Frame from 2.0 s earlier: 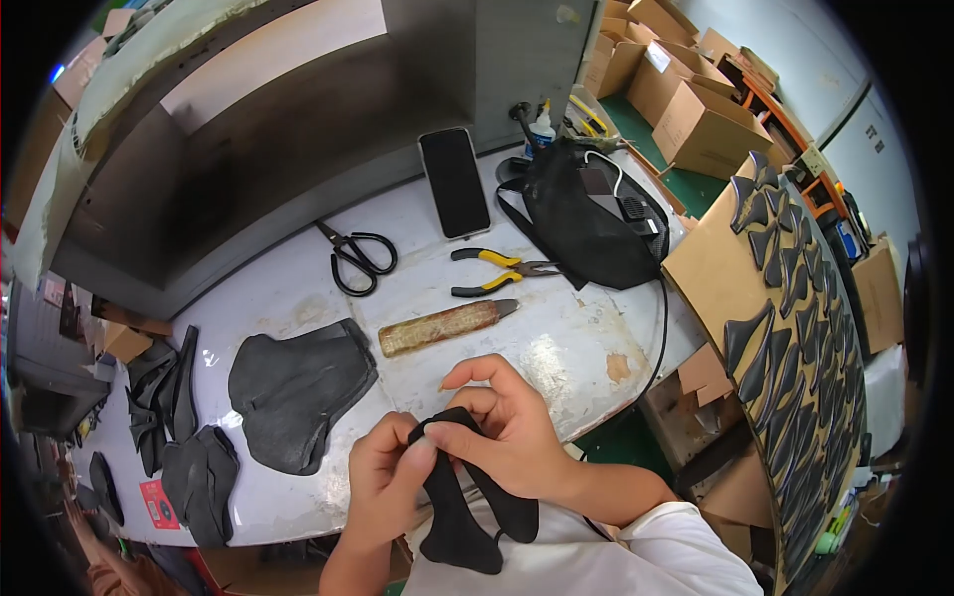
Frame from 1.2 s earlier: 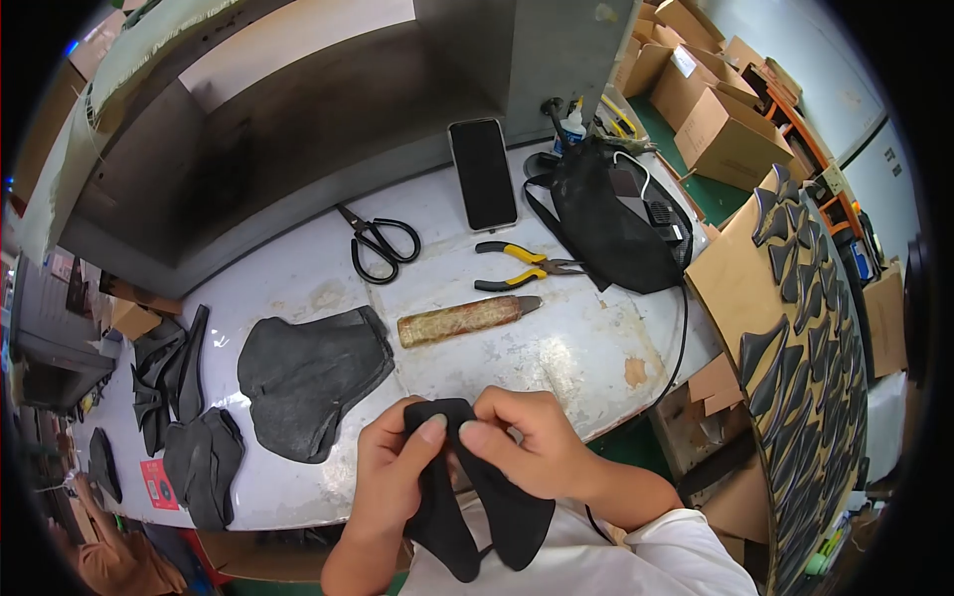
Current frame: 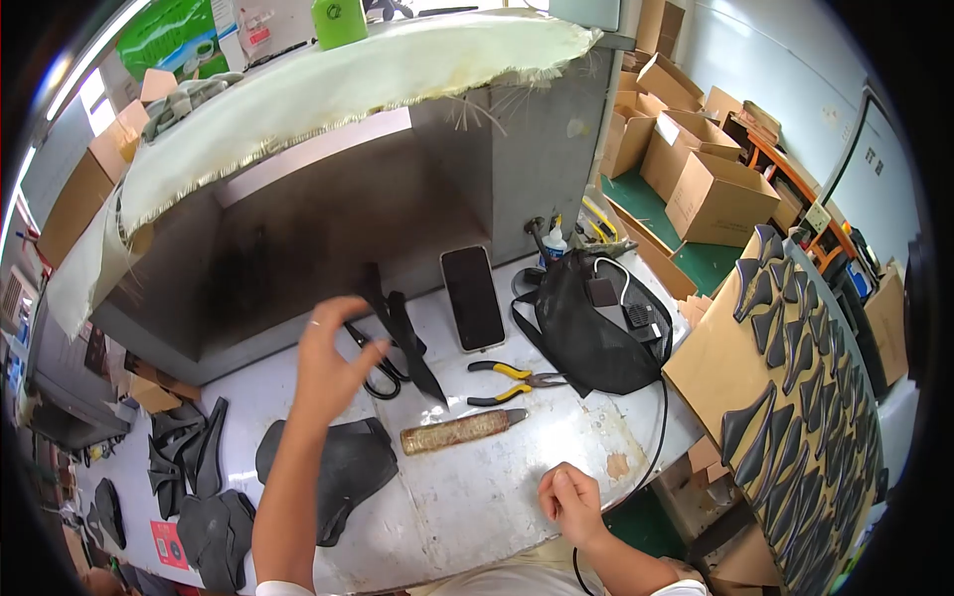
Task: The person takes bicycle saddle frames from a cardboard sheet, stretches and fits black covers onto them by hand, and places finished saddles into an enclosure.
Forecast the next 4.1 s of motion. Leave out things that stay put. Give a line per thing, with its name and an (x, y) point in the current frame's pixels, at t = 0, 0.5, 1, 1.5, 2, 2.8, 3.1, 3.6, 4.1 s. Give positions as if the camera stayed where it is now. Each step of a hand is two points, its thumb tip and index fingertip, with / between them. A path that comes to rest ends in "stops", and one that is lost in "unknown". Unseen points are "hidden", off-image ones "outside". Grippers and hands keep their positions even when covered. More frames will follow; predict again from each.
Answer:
black covered saddle: (402, 335) (459, 369) (481, 378) (328, 242) stops
black covered saddle: (238, 279) (238, 279) (200, 285) (138, 494) outside outside outside outside outside
left hand: (373, 340)/(359, 306) (400, 381)/(403, 355) (256, 342)/(242, 309) (236, 460)/(215, 462) (413, 580)/(411, 549) (443, 567)/(438, 546) (437, 549)/(437, 531) (430, 535)/(428, 519) (432, 541)/(427, 531)
right hand: (559, 472)/(543, 491) (498, 462)/(512, 449) (557, 415)/(549, 413) (368, 340)/(360, 342) (389, 567)/(405, 543) (448, 542)/(464, 551) (456, 538)/(473, 545) (452, 552)/(449, 557) (461, 585)/(470, 579)

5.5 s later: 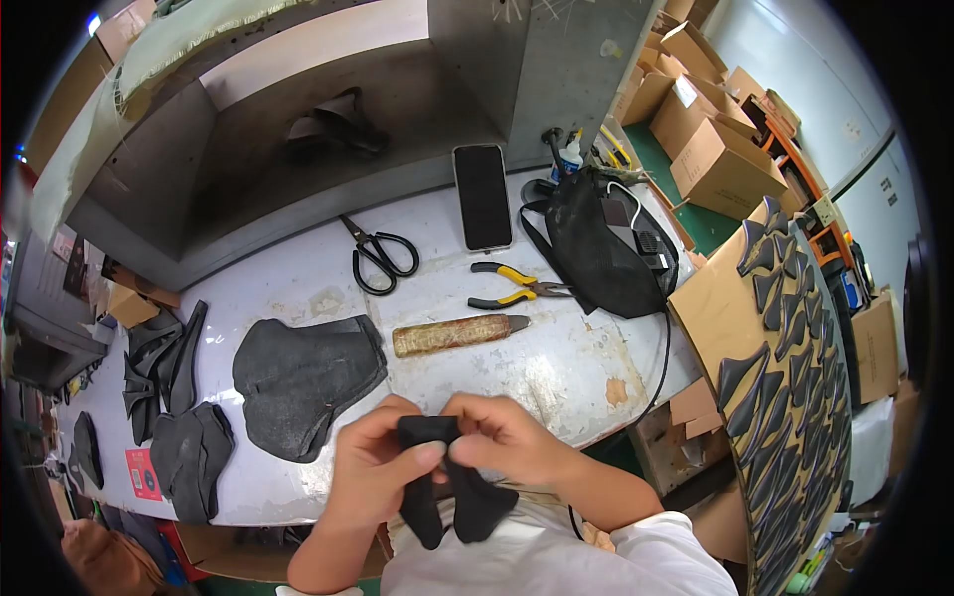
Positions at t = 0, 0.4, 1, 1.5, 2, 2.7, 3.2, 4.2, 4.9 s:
black covered saddle: (447, 480) (434, 480) (434, 494) (425, 493) (403, 475) (382, 410) (341, 444) (347, 476) (389, 487)
left hand: (427, 449)/(420, 430) (397, 454)/(395, 467) (397, 450)/(403, 470) (415, 476)/(413, 477) (354, 418)/(348, 437) (436, 487)/(462, 496) (430, 506)/(412, 483) (431, 507)/(433, 480) (410, 463)/(413, 447)
right hand: (449, 456)/(458, 460) (437, 469)/(426, 455) (434, 430)/(419, 428) (431, 456)/(426, 420) (435, 476)/(399, 445) (440, 435)/(415, 412) (469, 415)/(488, 364) (436, 451)/(458, 483) (455, 453)/(470, 478)

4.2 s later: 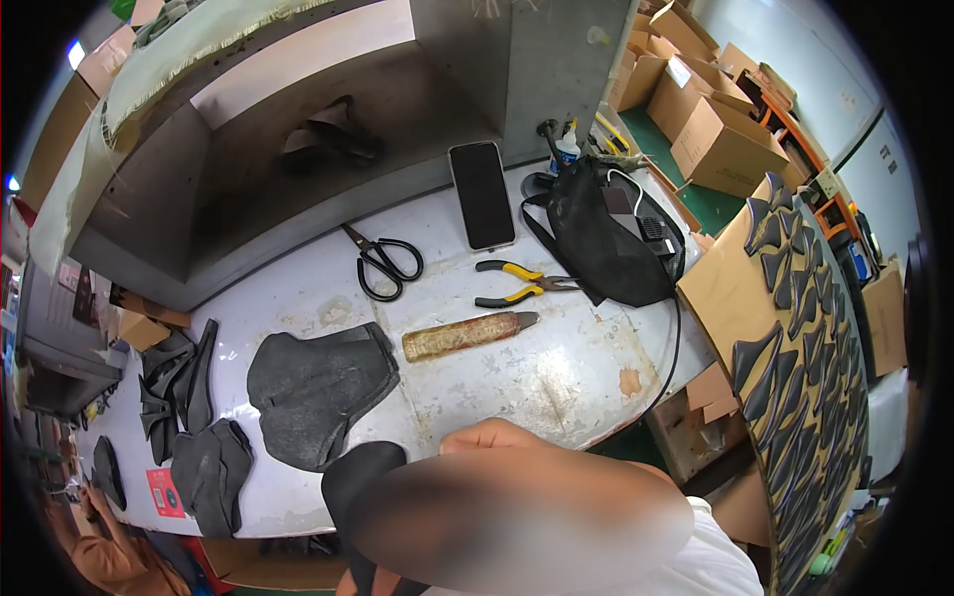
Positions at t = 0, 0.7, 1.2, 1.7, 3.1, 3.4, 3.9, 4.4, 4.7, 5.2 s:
black covered saddle: (362, 484) (403, 493) (424, 474) (474, 467) (471, 467) (458, 513) (458, 536) (461, 498) (465, 479) (470, 459)
left hand: (447, 510)/(448, 483) (423, 468)/(426, 452) (424, 430)/(437, 423) (399, 456)/(405, 447) (432, 471)/(439, 478) (392, 478)/(430, 488) (418, 509)/(434, 511) (425, 475)/(435, 489) (423, 463)/(443, 481) (419, 431)/(455, 453)
right hand: (448, 455)/(472, 486) (466, 457)/(484, 480) (490, 432)/(483, 463) (543, 419)/(544, 433) (477, 490)/(464, 440) (465, 499)/(443, 433) (463, 520)/(425, 458) (468, 492)/(464, 408) (469, 484)/(476, 387) (481, 436)/(497, 362)

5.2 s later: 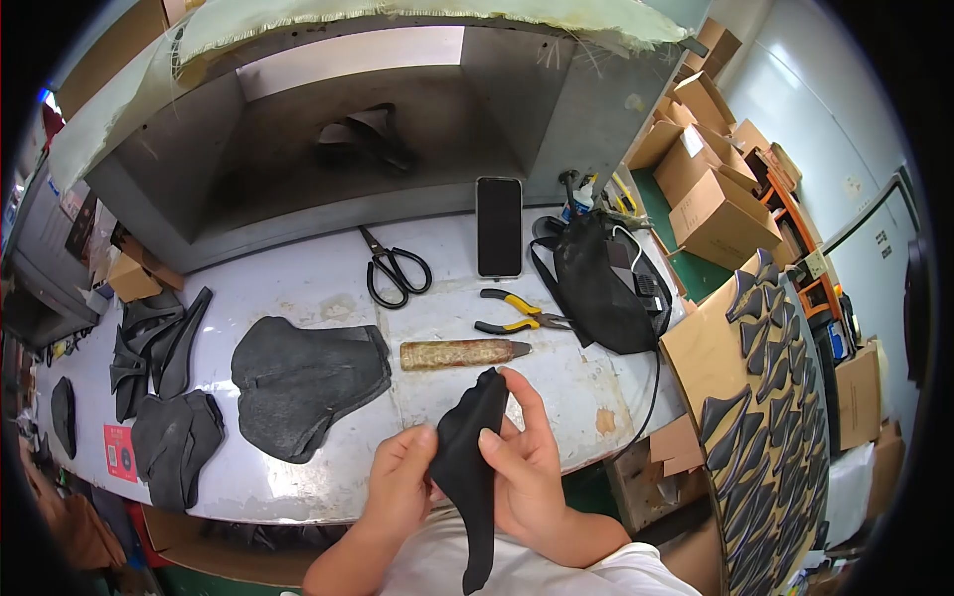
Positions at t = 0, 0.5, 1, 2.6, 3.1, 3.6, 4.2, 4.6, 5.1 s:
black covered saddle: (468, 462) (465, 449) (491, 448) hidden hidden hidden hidden hidden hidden
dark split saddle frame: (726, 426) (726, 426) (726, 426) (724, 422) (725, 449) (437, 467) (413, 463) (406, 470) (406, 470)
black saddle cover: (304, 383) (304, 383) (304, 383) (304, 383) (304, 383) (304, 383) (290, 376) (288, 376) (170, 458)
left hand: (423, 430)/(451, 457) (487, 487)/(469, 436) (430, 452)/(456, 481) (416, 449)/(413, 469) (453, 459)/(452, 474) (371, 441)/(366, 436) (362, 389)/(357, 383) (348, 380)/(344, 379) (135, 514)/(132, 494)
right hand: (486, 440)/(504, 376) (484, 416)/(487, 375) (587, 369)/(524, 382) (753, 397)/(757, 398) (797, 419)/(803, 402) (513, 458)/(526, 449) (463, 447)/(478, 426) (392, 423)/(381, 400) (395, 400)/(370, 379)

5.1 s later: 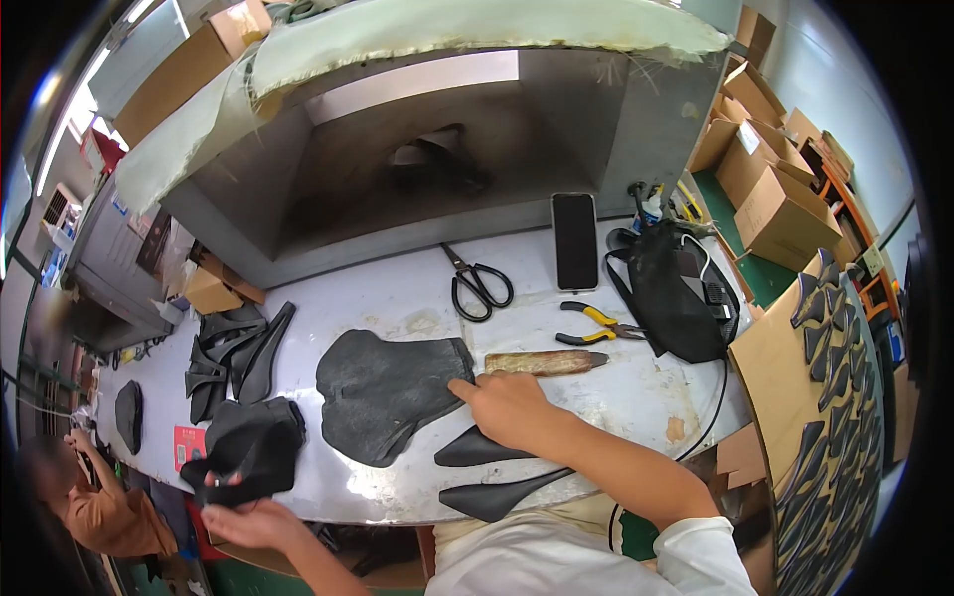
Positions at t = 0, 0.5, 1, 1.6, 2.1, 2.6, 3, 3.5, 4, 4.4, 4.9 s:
dark split saddle frame: (492, 472) (492, 472) (492, 472) (492, 472) (492, 472) (536, 461) (535, 464) (534, 470) (553, 473) (574, 474) (628, 440)
black saddle cover: (246, 459) (245, 537) (359, 587) (546, 520) (519, 456) (511, 458) (513, 453) (558, 458) (504, 439) (544, 510) (628, 523)
left hand: (206, 510)/(205, 491) (197, 591)/(186, 578) (347, 592)/(339, 588) (479, 541)/(481, 503) (497, 494)/(467, 434) (481, 497)/(454, 439) (474, 496)/(418, 462) (464, 499)/(452, 483) (484, 509)/(483, 500) (458, 483)/(457, 478) (510, 493)/(517, 486)
right hand: (485, 409)/(461, 388) (420, 455)/(384, 433) (384, 557)/(368, 529) (646, 562)/(649, 548) (601, 450)/(623, 458) (594, 451)/(615, 456) (587, 456)/(593, 444) (628, 409)/(549, 413) (605, 480)/(597, 465) (632, 469)/(620, 462) (560, 496)/(554, 475)

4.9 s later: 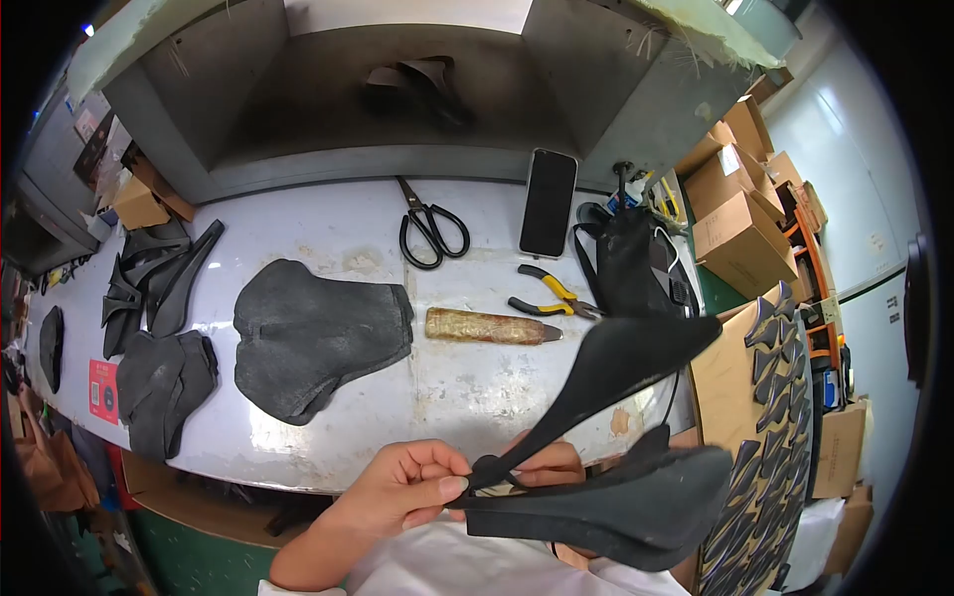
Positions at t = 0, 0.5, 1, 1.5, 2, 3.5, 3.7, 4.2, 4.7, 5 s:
dark split saddle frame: (604, 440) (620, 458) (610, 460) (587, 443) (586, 450) (525, 476) (498, 498) (506, 525) (481, 534) (481, 551)
black saddle cover: (596, 533) (595, 540) (591, 519) (576, 510) (590, 499) (550, 479) (524, 547) (547, 562) (486, 570) (496, 579)
left hand: (456, 484)/(464, 476) (469, 503)/(480, 493) (468, 516)/(475, 501) (471, 518)/(496, 485) (467, 516)/(487, 487) (479, 471)/(453, 392) (461, 503)/(467, 428) (476, 533)/(482, 440) (482, 539)/(507, 485) (498, 542)/(504, 501)
right hand: (512, 490)/(510, 468) (498, 516)/(508, 498) (500, 518)/(506, 495) (490, 514)/(504, 501) (493, 498)/(501, 475) (565, 474)/(503, 494) (525, 496)/(527, 484) (539, 507)/(545, 490) (506, 531)/(521, 515) (512, 547)/(528, 524)

